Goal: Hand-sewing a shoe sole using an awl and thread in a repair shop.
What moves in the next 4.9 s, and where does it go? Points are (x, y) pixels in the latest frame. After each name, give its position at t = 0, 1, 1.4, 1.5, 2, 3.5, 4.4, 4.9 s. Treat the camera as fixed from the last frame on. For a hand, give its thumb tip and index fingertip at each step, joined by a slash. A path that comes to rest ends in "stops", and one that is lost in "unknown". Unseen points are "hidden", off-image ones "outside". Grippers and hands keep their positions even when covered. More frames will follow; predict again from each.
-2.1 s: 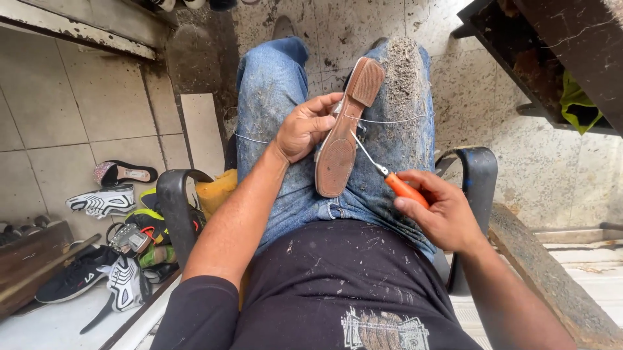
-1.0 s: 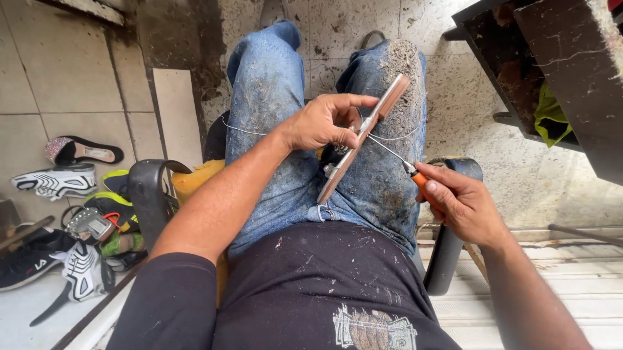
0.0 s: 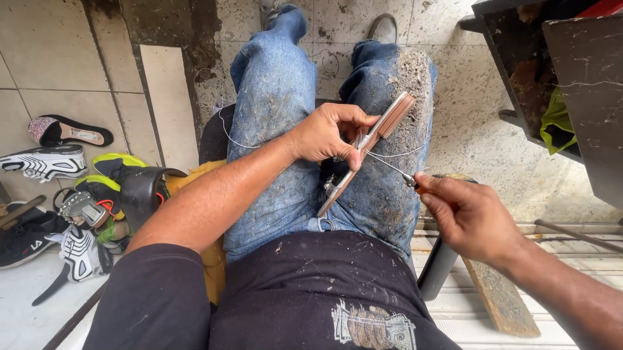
orange-handled awl: (412, 182) (408, 181) (407, 179) (410, 180) (407, 176) (402, 175) (395, 168) hidden
white sewing thread: (383, 156) (383, 154) (381, 153) (381, 153) (379, 151) (378, 150) (375, 148) (353, 128)
left hand: (361, 168)/(377, 127) (360, 168)/(376, 123) (359, 166)/(375, 122) (359, 166)/(374, 122) (358, 166)/(372, 117) (355, 164)/(369, 114) (354, 166)/(369, 115) (369, 174)/(361, 106)
right hand: (425, 201)/(416, 179) (418, 199)/(412, 185) (420, 196)/(412, 176) (419, 193)/(411, 175) (418, 192)/(408, 181) (416, 188)/(403, 175) (402, 186)/(392, 172) (373, 169)/(374, 158)

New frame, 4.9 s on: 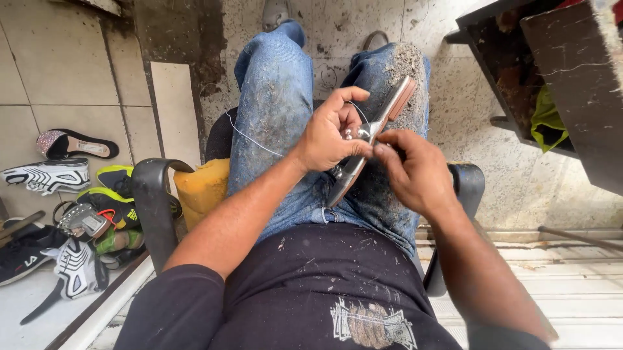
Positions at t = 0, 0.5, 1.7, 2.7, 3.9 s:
brown-soled studded sandal: (371, 139) (380, 176) (377, 173) (372, 176) (356, 167)
orange-handled awl: hidden hidden (457, 197) (461, 207) (381, 237)
white sewing thread: (358, 111) (365, 136) (328, 129) (292, 139) (367, 136)
left hand: (375, 154)/(364, 90) (379, 171)/(356, 111) (268, 100)/(270, 109) (359, 160)/(354, 149) (357, 156)/(341, 130)
right hand: (378, 147)/(379, 139) (378, 151)/(396, 157) (382, 146)/(381, 149) (378, 153)/(376, 151) (383, 140)/(398, 132)

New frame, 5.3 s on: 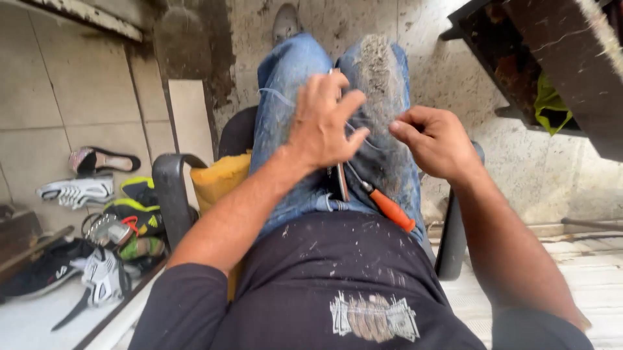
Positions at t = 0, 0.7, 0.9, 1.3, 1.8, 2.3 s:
brown-soled studded sandal: (340, 156) (340, 156) (340, 156) (340, 156) (340, 156) (331, 144)
white sewing thread: (362, 136) (359, 134) (366, 132) (324, 125) (317, 126) (311, 143)
left hand: (359, 135)/(358, 105) (364, 63)/(377, 16) (321, 137)/(304, 136) (156, 110)/(166, 133) (303, 134)/(297, 115) (291, 129)/(287, 153)
right hand: (393, 130)/(393, 137) (377, 121)/(384, 126) (433, 135)/(431, 141) (456, 132)/(451, 145) (343, 144)/(364, 113) (318, 150)/(348, 134)

